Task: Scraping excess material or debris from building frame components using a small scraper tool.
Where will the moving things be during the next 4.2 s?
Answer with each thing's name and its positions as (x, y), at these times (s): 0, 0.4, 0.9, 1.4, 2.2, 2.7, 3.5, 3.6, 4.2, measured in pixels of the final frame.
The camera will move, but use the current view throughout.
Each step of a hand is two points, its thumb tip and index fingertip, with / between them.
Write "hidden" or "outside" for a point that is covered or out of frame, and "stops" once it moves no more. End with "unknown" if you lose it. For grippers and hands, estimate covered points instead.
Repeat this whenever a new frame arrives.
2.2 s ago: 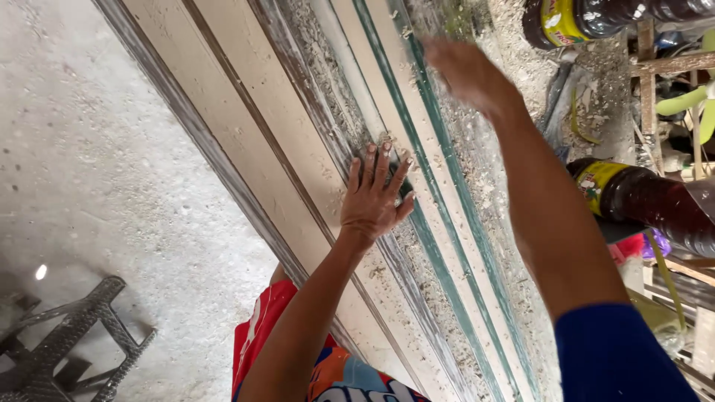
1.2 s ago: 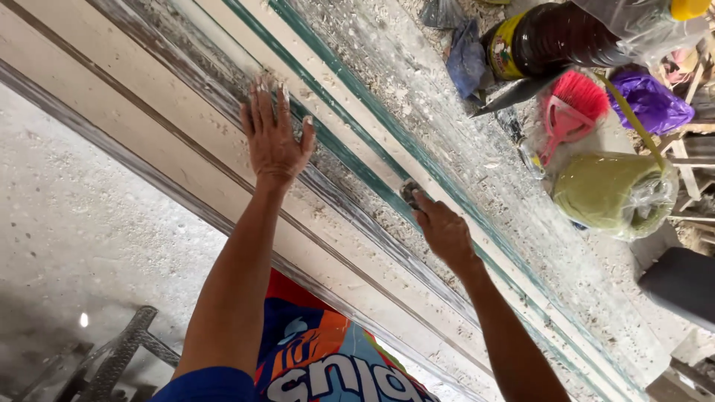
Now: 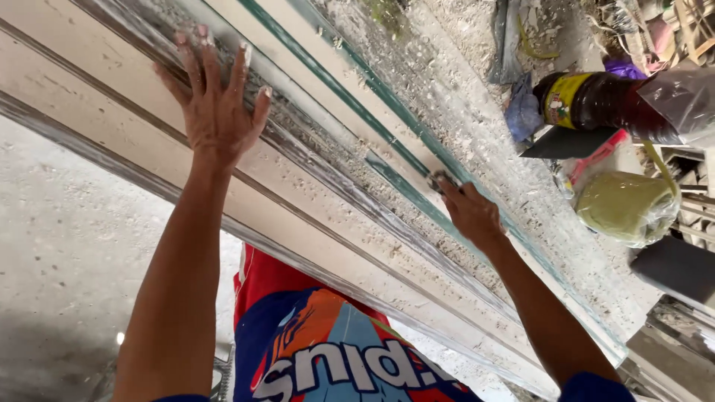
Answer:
small metal scraper: (441, 182) (383, 137) (377, 168) (393, 180) (391, 185) (384, 189) (349, 148) (364, 164) (360, 152)
left hand: (269, 88)/(244, 45) (265, 93)/(252, 56) (265, 91)/(253, 55) (266, 91)/(254, 54) (268, 98)/(259, 61) (272, 99)/(261, 63) (279, 103)/(273, 67) stops
right hand: (444, 202)/(440, 184) (392, 164)/(386, 141) (385, 191)/(377, 169) (397, 200)/(388, 178) (397, 204)/(382, 182) (385, 200)/(371, 177) (358, 170)/(346, 146) (371, 183)/(360, 159) (361, 170)/(350, 148)

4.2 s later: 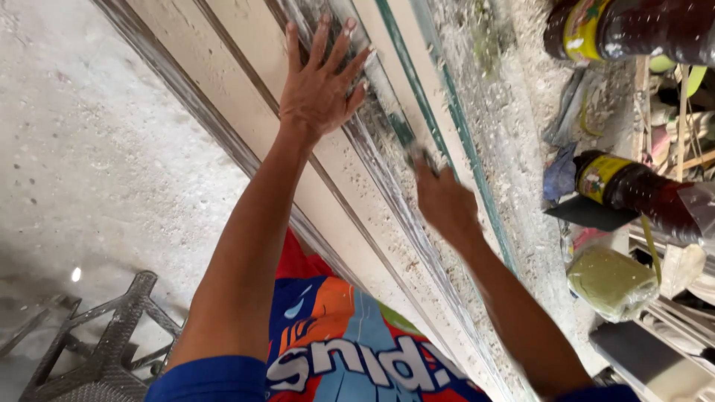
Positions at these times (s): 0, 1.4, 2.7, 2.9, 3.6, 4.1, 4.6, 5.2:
small metal scraper: (419, 156) (407, 134) (411, 138) (380, 69) (399, 96) (366, 33) (362, 24) (381, 76)
left hand: (361, 84)/(365, 45) (359, 81)/(353, 35) (342, 13)/outside (342, 14)/outside (343, 10)/outside (345, 9)/outside (343, 11)/outside outside
right hand: (415, 174)/(409, 149) (405, 149)/(405, 129) (409, 154)/(405, 129) (384, 101)/(380, 76) (398, 119)/(394, 97) (377, 70)/(374, 49) (371, 59)/(366, 28) (379, 86)/(372, 63)

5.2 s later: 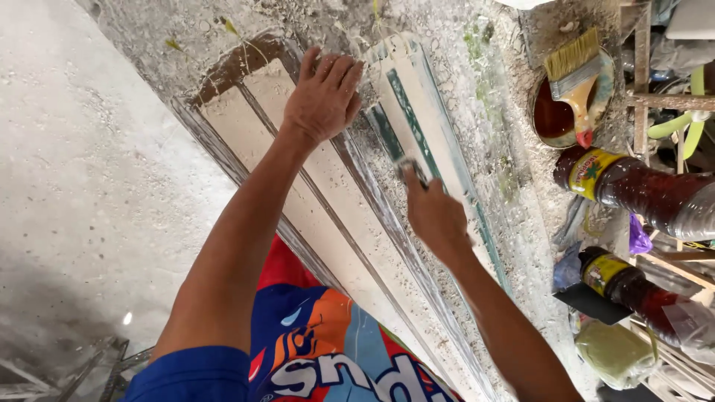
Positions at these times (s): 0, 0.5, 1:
small metal scraper: (409, 169) (403, 158) (375, 108)
right hand: (407, 178)/(402, 156) (390, 151)/(386, 127) (384, 136)/(383, 111)

